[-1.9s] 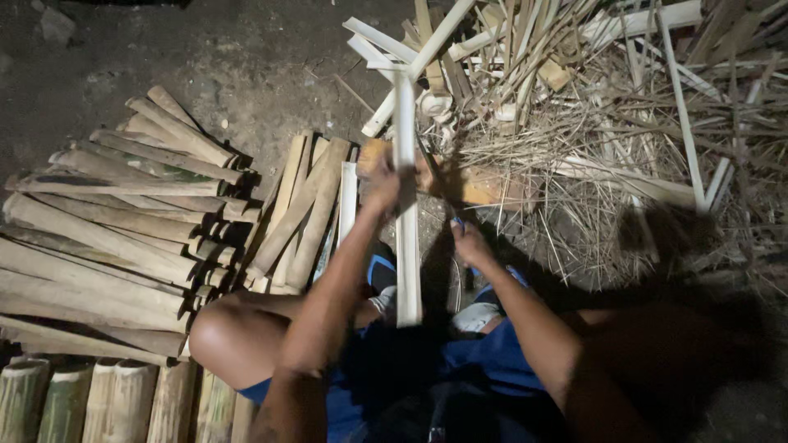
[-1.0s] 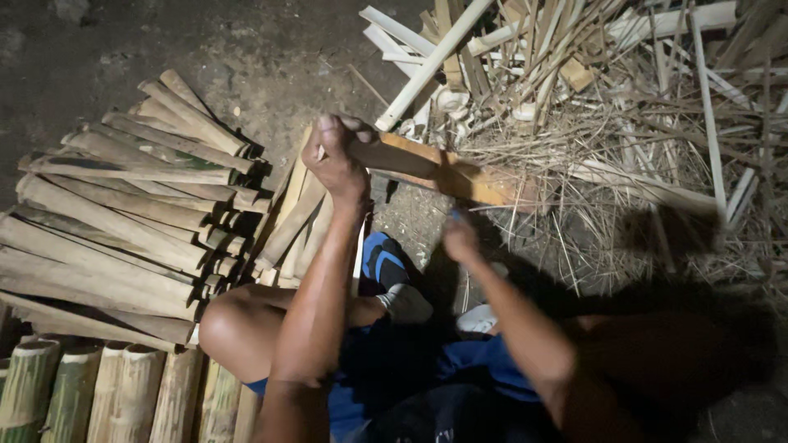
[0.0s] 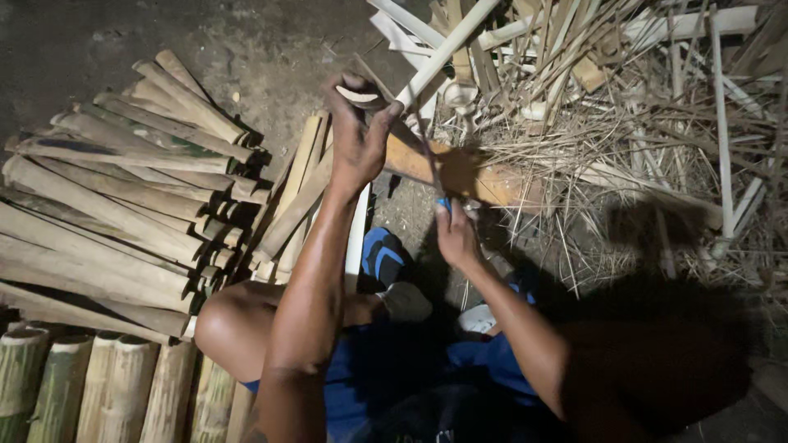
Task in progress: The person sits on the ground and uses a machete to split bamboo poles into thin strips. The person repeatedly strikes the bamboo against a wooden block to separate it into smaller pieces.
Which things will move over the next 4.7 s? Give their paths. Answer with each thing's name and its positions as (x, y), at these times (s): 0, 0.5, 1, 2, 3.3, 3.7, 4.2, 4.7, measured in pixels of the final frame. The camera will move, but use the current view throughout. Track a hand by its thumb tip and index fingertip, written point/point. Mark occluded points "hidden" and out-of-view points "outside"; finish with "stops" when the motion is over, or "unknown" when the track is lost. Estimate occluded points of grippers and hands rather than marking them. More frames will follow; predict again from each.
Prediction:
machete with blue handle: (426, 148) (431, 142) (414, 146) (258, 202) (465, 95) (527, 96) (528, 105) (536, 106)
speckled bamboo slat: (392, 123) (386, 112) (303, 102) (109, 245) stops
tan bamboo slat: (298, 241) (298, 241) (298, 241) (298, 241) (375, 69) (502, 156) (512, 172) (524, 174)
left hand: (390, 109)/(357, 81) (373, 76)/(315, 54) (324, 114)/(299, 111) (251, 224)/(229, 218) (407, 111)/(374, 75) (497, 177)/(490, 123) (506, 191)/(508, 136) (511, 188)/(511, 133)
right hand: (444, 210)/(449, 210) (442, 209)/(443, 210) (437, 202)/(440, 209) (319, 240)/(334, 244) (478, 198)/(484, 181) (537, 221)/(548, 183) (537, 231)/(542, 196) (544, 227)/(558, 207)

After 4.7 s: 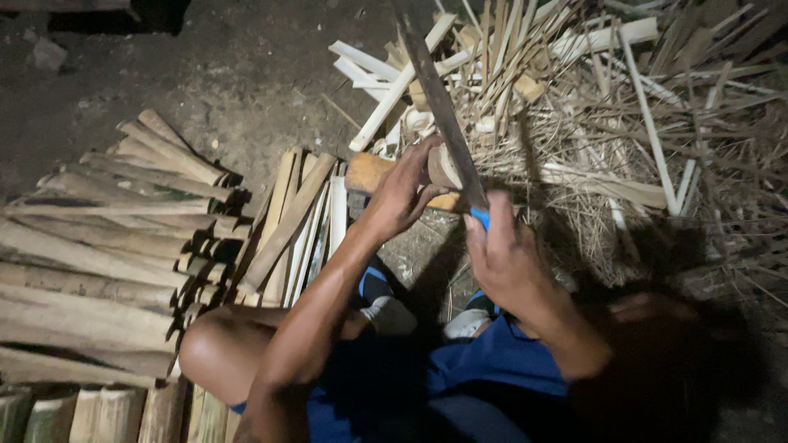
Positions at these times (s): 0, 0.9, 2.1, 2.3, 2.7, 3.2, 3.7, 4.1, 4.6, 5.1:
machete with blue handle: (441, 111) (411, 72) (406, 152) (422, 171) (424, 174) (410, 154) (494, 97) (421, 91) (455, 182) (427, 165)
tan bamboo slat: (443, 170) (425, 145) (450, 127) (395, 90) (378, 92) (345, 90) (358, 96) (366, 84) (375, 108) (381, 139)
left hand: (443, 187)/(434, 138) (383, 96)/(366, 40) (391, 92)/(393, 79) (376, 76)/(390, 55) (382, 69)/(379, 38) (350, 80)/(332, 47) (357, 71)/(342, 37) (350, 68)/(340, 34) (346, 71)/(346, 55) (369, 125)/(362, 117)
right hand: (466, 214)/(476, 196) (463, 168)/(476, 137) (444, 200)/(449, 186) (430, 203)/(437, 195) (441, 210)/(448, 187) (436, 219)/(439, 219) (444, 186)/(449, 180) (445, 191)/(449, 178) (482, 222)/(485, 211) (455, 220)/(458, 222)

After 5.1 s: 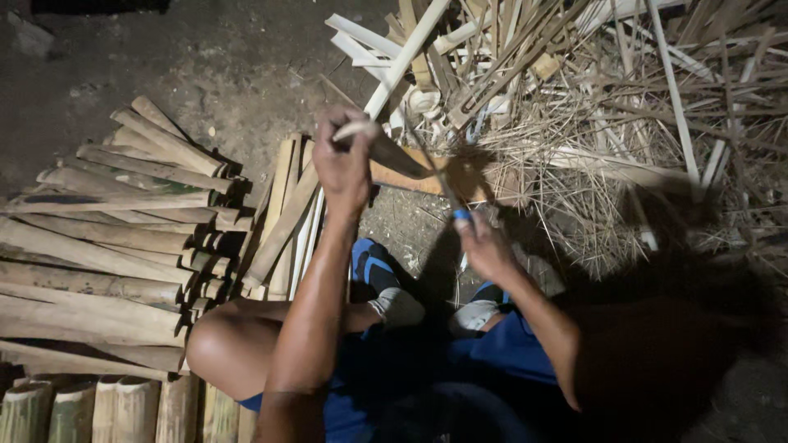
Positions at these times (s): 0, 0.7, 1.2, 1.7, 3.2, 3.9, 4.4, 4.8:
machete with blue handle: (431, 162) (447, 203) (440, 180) (393, 128) (511, 163) (381, 147) (389, 159) (425, 175)
tan bamboo slat: (384, 148) (376, 167) (375, 153) (385, 141) (397, 175) (375, 152) stops
left hand: (370, 127)/(362, 119) (347, 137)/(339, 135) (325, 121)/(320, 111) (381, 125)/(362, 114) (401, 160)/(392, 145) (323, 118)/(344, 117) (334, 135)/(351, 137) (365, 136)/(334, 106)
right hand: (463, 221)/(466, 221) (449, 225)/(454, 225) (442, 218)/(449, 215) (429, 222)/(433, 219) (506, 194)/(514, 194) (421, 219)/(431, 207) (435, 228)/(441, 215) (445, 215)/(447, 211)

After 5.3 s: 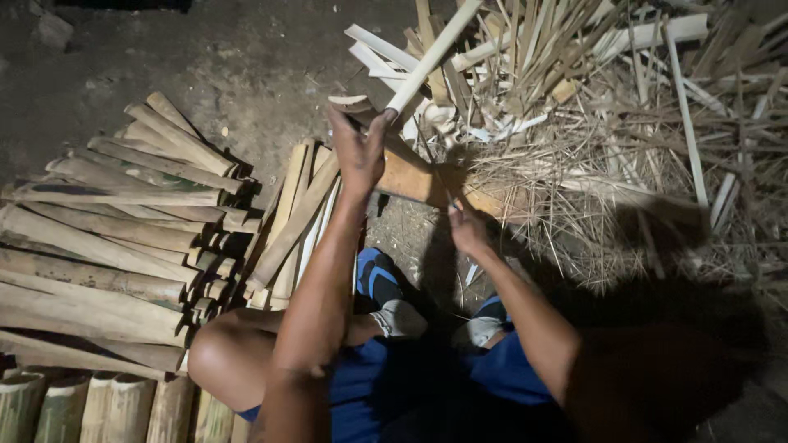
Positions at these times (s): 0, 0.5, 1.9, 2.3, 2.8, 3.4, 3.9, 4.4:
machete with blue handle: (433, 166) (447, 171) (220, 236) (305, 209) (304, 160) (488, 110) (469, 111) (470, 110)
tan bamboo slat: (388, 138) (361, 135) (94, 339) stops
tan bamboo slat: (294, 223) (294, 223) (294, 223) (306, 201) (263, 162) (419, 133) (467, 169) (471, 171)
left hand: (384, 113)/(346, 90) (361, 122)/(315, 119) (166, 274)/(134, 286) (296, 242)/(283, 231) (303, 219)/(275, 207) (438, 146)/(414, 96) (472, 187)/(465, 134) (475, 191)/(466, 138)
right hand: (452, 208)/(459, 204) (456, 204)/(463, 216) (289, 261)/(307, 266) (353, 252)/(367, 249) (358, 237)/(368, 234) (496, 217)/(502, 188) (494, 221)/(496, 191) (496, 225)/(497, 191)

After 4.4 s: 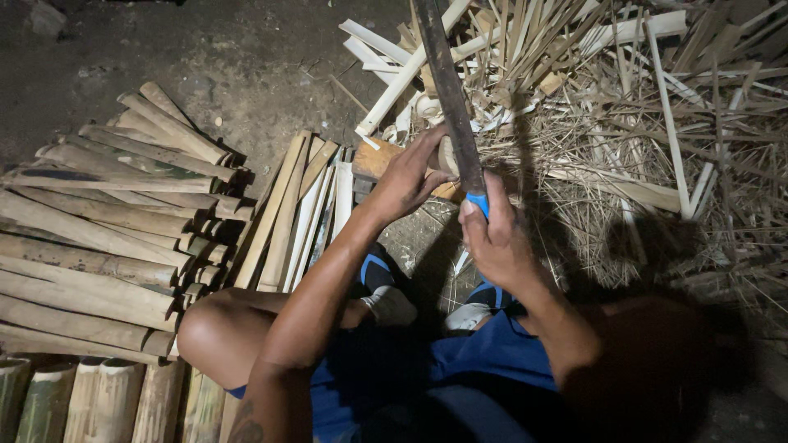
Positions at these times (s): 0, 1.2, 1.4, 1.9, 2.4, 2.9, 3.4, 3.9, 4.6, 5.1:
machete with blue handle: (448, 98) (438, 71) (426, 79) (422, 130) (433, 158) (454, 155) (428, 144) (538, 53) (442, 156) (474, 187)
tan bamboo slat: (448, 158) (458, 119) (460, 130) (479, 148) (410, 103) (428, 79) (373, 92) (392, 87) (405, 73) (388, 137)
left hand: (453, 178)/(445, 126) outside outside/(377, 18) (395, 78)/(387, 85) (388, 86)/(399, 63) (436, 60)/(423, 17) (369, 51)/(345, 17) (375, 37)/outside (395, 40)/(379, 0) (350, 97)/(345, 91)
right hand: (470, 210)/(472, 178) (495, 142)/(511, 123) (508, 156)/(521, 148) (488, 190)/(490, 171) (444, 194)/(450, 187) (462, 193)/(470, 177) (447, 216)/(450, 212) (477, 145)/(482, 132) (456, 202)/(464, 197) (478, 240)/(486, 223)

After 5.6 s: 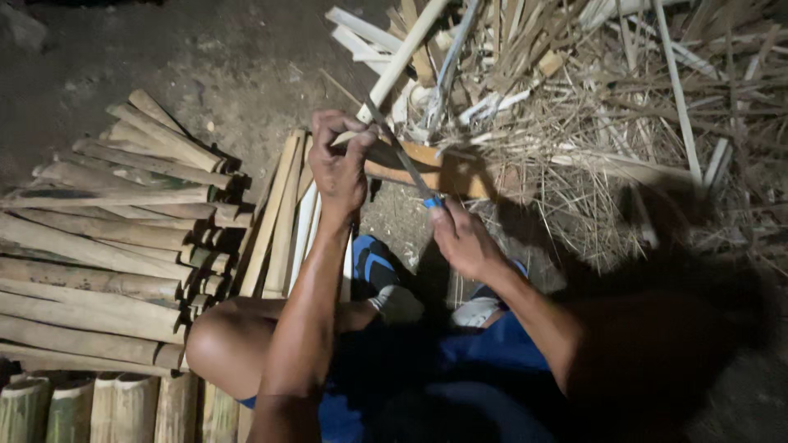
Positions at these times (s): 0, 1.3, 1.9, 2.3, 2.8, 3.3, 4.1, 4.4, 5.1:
machete with blue handle: (396, 148) (401, 164) (377, 112) (443, 168) (477, 148) (427, 162) (413, 173) (431, 191) (418, 149)
tan bamboo slat: (384, 153) (381, 138) (356, 138) (359, 132) (341, 118) (364, 124) (369, 150) (366, 146) (367, 118)
left hand: (373, 136)/(364, 132) (371, 122)/(353, 116) (359, 98)/(352, 103) (335, 119)/(299, 125) (338, 111)/(334, 107) (356, 113)/(350, 107) (321, 106)/(341, 124) (362, 120)/(334, 103) (348, 86)/(297, 77)
right hand: (436, 218)/(436, 218) (432, 224)/(433, 228) (419, 198)/(420, 205) (464, 219)/(467, 227) (496, 194)/(494, 199) (452, 216)/(455, 224) (441, 231)/(440, 232) (445, 220)/(447, 226) (437, 203)/(436, 207)

